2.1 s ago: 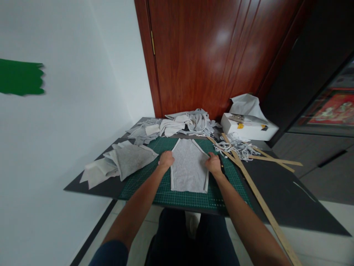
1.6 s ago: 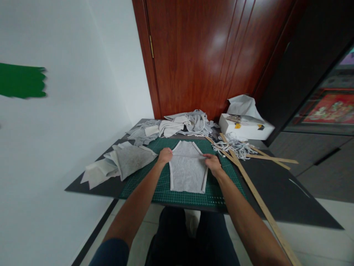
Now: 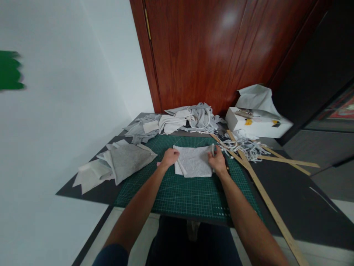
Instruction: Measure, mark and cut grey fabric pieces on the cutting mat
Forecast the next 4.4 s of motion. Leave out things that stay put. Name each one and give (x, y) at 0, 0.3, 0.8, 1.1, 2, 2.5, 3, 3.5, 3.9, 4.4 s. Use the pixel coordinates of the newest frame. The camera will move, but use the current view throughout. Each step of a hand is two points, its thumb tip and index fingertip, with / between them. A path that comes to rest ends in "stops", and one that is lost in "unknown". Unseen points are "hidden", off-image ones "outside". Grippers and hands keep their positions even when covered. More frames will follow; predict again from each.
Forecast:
left hand: (178, 155)/(180, 156) (181, 161)/(181, 154) (180, 156)/(181, 154) (180, 161)/(183, 160) (181, 156)/(180, 156) (180, 153)/(179, 152) (177, 155)/(179, 153) (180, 149)/(178, 148) (178, 147)/(177, 150) (176, 145)/(175, 149)
right hand: (209, 153)/(214, 145) (210, 154)/(212, 145) (209, 157)/(207, 150) (209, 155)/(207, 154) (205, 158)/(203, 152) (203, 156)/(205, 152) (213, 147)/(213, 152) (218, 146)/(214, 151) (212, 148)/(214, 153) (221, 145)/(217, 150)

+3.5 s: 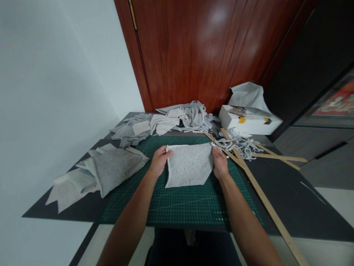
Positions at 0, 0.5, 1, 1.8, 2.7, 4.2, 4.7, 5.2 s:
left hand: (175, 152)/(173, 151) (172, 150)/(171, 153) (171, 148)/(169, 151) (170, 150)/(167, 149) (164, 146)/(162, 149) (165, 148)/(164, 149) stops

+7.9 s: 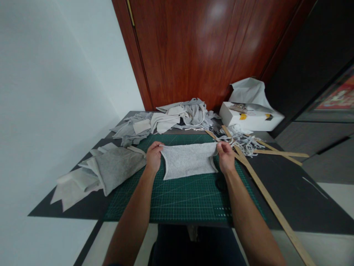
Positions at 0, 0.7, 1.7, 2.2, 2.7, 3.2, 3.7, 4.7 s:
left hand: (162, 148)/(162, 147) (194, 151)/(191, 152) (192, 151)/(192, 151) (191, 151)/(190, 150) (180, 145)/(178, 146) (171, 144)/(170, 146) (171, 149)/(173, 149) (175, 159)/(178, 152)

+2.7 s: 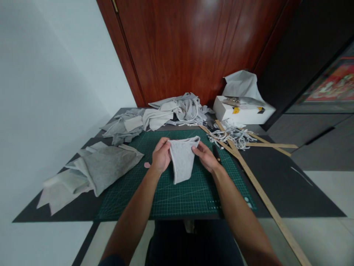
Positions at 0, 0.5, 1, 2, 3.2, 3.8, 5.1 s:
light grey fabric piece: (183, 157) (181, 155) (178, 155) (180, 157) (103, 166) (104, 162) (104, 162)
left hand: (171, 142)/(169, 143) (164, 140)/(162, 143) (164, 146)/(166, 146) (168, 155)/(172, 148) (98, 170)/(91, 158) (125, 163)/(127, 159) (185, 151)/(182, 144)
right hand: (192, 148)/(191, 143) (190, 148)/(191, 151) (192, 156)/(187, 149) (189, 158)/(190, 149) (124, 169)/(119, 165) (145, 166)/(140, 160) (185, 158)/(182, 147)

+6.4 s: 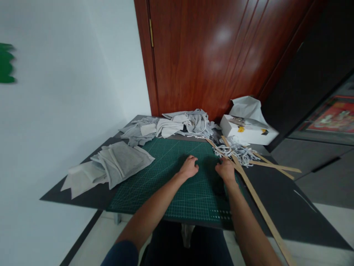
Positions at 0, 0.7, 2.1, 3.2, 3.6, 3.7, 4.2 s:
off-white fabric piece: (168, 128) (168, 127) (192, 166) (191, 164) (193, 166) stops
left hand: (196, 165)/(199, 160) (165, 139)/(164, 134) (173, 158)/(174, 154) (177, 158)/(179, 154) (169, 165)/(172, 161) (168, 167)/(170, 165) (165, 152)/(169, 148)
right hand: (217, 164)/(218, 159) (182, 149)/(180, 147) (202, 161)/(200, 158) (205, 162)/(210, 155) (194, 170)/(190, 166) (195, 171)/(192, 167) (196, 173)/(194, 168)

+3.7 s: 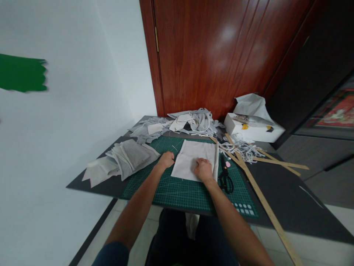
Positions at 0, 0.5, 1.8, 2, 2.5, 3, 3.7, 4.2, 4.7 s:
off-white fabric piece: (195, 160) (195, 160) (195, 160) (195, 160) (195, 160) (195, 160) (192, 165) (190, 166) (193, 171)
black scissors: (225, 175) (225, 175) (225, 175) (225, 175) (225, 175) (225, 175) (231, 176) (233, 176) (234, 178)
thin fabric scrap strip: (175, 148) (173, 145) (203, 158) (210, 159) hidden hidden hidden hidden hidden
left hand: (173, 162)/(175, 161) (170, 149)/(173, 145) (202, 157)/(203, 158) (208, 159)/(209, 160) (205, 155)/(208, 155) (189, 159)/(189, 154) (179, 159)/(177, 155) (176, 161)/(173, 154) (182, 164)/(177, 158)
right hand: (199, 166)/(195, 163) (199, 168)/(197, 164) (203, 160)/(200, 159) (209, 161)/(207, 157) (223, 155)/(230, 146) (202, 165)/(200, 157) (206, 168)/(209, 162) (209, 170)/(213, 163) (210, 168)/(210, 165)

